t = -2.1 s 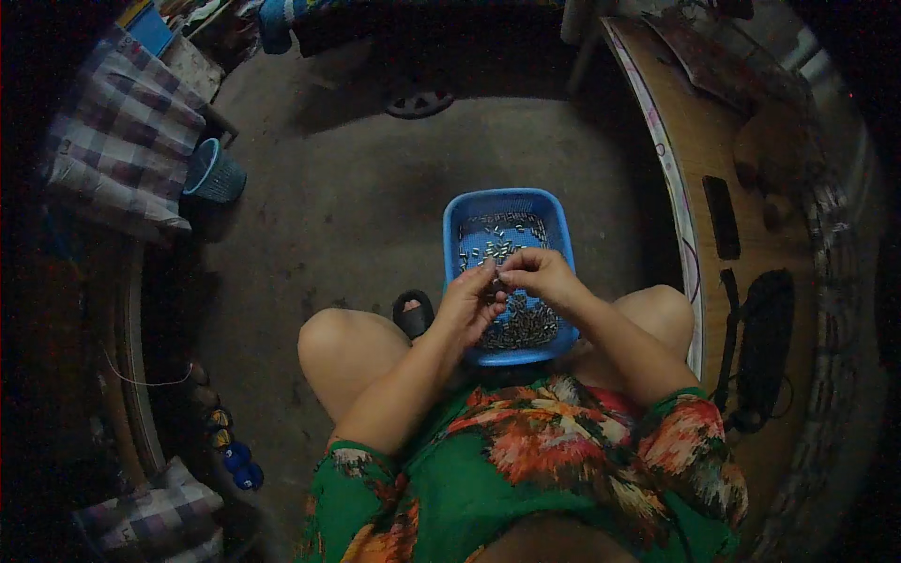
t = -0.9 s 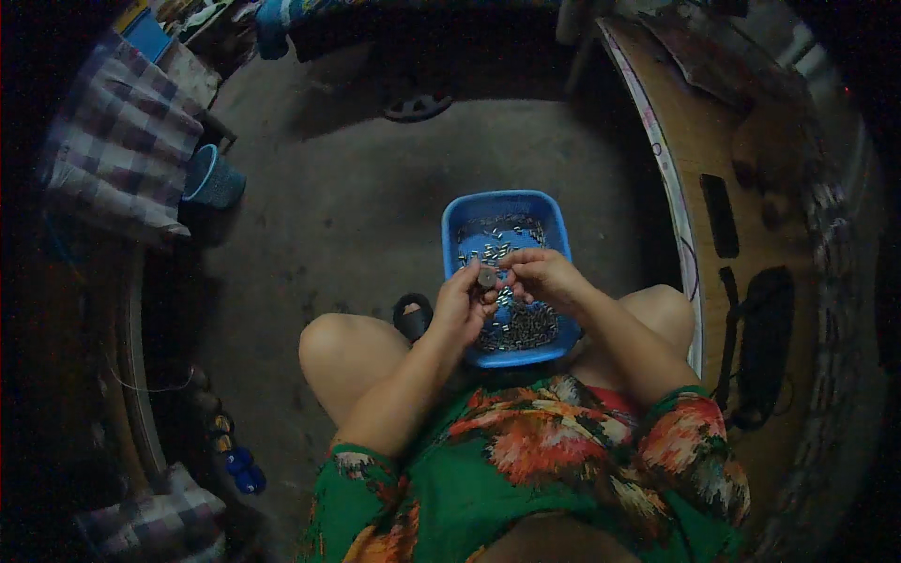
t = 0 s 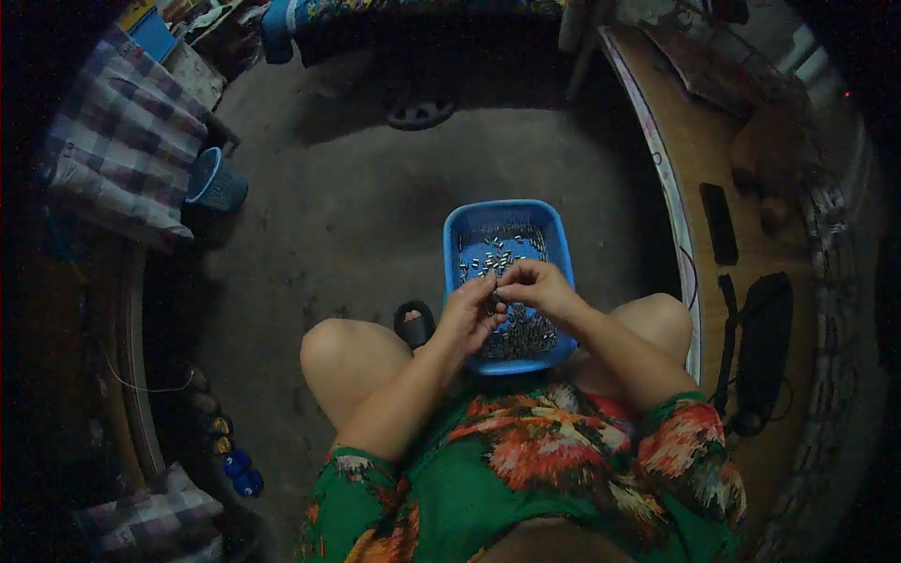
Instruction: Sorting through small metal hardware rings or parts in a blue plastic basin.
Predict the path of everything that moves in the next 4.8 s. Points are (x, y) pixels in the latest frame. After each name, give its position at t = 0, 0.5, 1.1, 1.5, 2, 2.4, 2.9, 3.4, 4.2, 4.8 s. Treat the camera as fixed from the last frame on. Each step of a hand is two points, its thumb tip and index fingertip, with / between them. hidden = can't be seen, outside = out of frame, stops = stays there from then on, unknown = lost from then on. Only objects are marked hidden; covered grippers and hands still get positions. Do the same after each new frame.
right hand: (503, 292)/(502, 285) (512, 285)/(509, 275) (515, 271)/(511, 276) (516, 272)/(511, 272) (502, 287)/(503, 284) (517, 277)/(515, 269) (523, 270)/(517, 265) (520, 264)/(515, 262) (505, 288)/(503, 282) (521, 274)/(518, 260)

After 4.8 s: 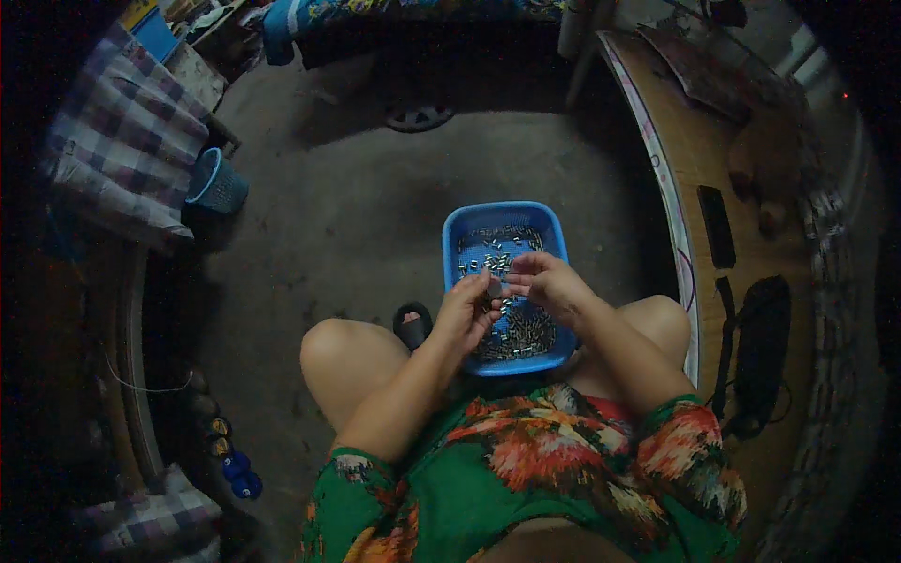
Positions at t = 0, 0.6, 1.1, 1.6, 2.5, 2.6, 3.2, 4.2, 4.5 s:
round gray metal disc tool: (493, 287) (487, 285) (489, 286) (492, 286) (493, 296) (493, 297) (470, 278) (457, 271) (464, 272)
left hand: (481, 270)/(493, 280) (473, 269)/(487, 277) (475, 269)/(489, 278) (478, 269)/(492, 277) (486, 276)/(495, 281) (487, 277)/(496, 282) (463, 258)/(470, 266) (451, 248)/(459, 258) (455, 252)/(464, 262)
right hand: (519, 276)/(516, 262) (523, 273)/(517, 268) (521, 265)/(518, 271) (513, 274)/(509, 270) (502, 290)/(501, 282) (502, 290)/(502, 282) (534, 330)/(525, 302) (502, 309)/(502, 306) (516, 275)/(511, 278)

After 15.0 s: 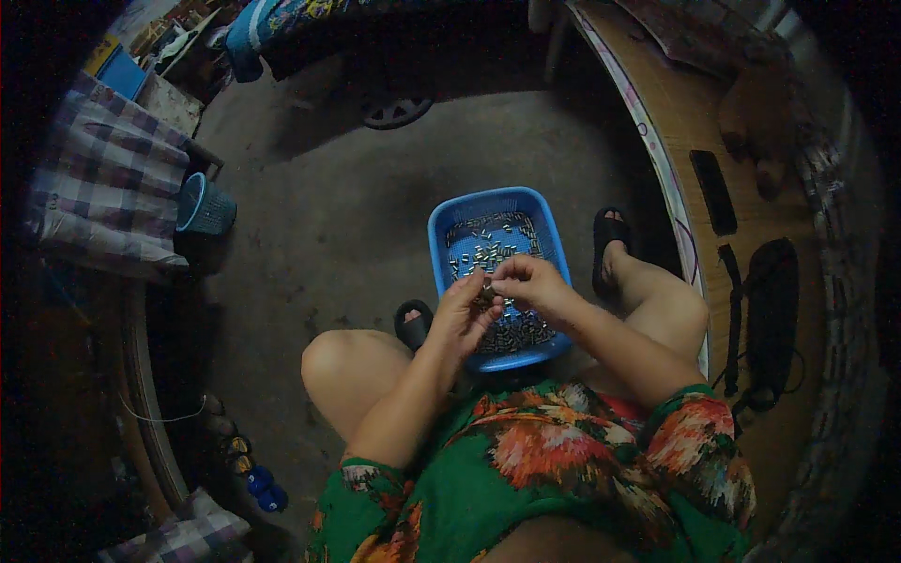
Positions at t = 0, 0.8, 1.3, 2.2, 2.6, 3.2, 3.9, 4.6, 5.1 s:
right hand: (500, 285)/(499, 280) (513, 271)/(504, 270) (507, 279)/(504, 275) (501, 286)/(506, 287) (511, 277)/(508, 273) (508, 280)/(502, 276) (502, 283)/(502, 277) (500, 286)/(498, 279) (497, 290)/(500, 283)

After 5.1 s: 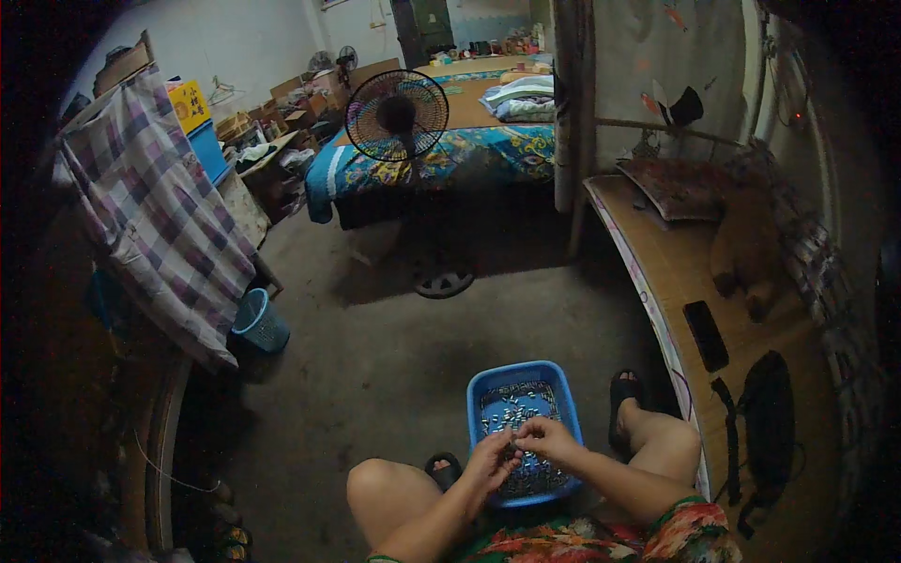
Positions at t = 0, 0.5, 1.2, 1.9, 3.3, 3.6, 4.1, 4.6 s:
right hand: (519, 442)/(522, 437) (530, 433)/(527, 428) (526, 436)/(521, 433) (524, 441)/(524, 436) (534, 429)/(530, 425) (531, 434)/(526, 431) (526, 434)/(524, 433) (521, 443)/(521, 440)

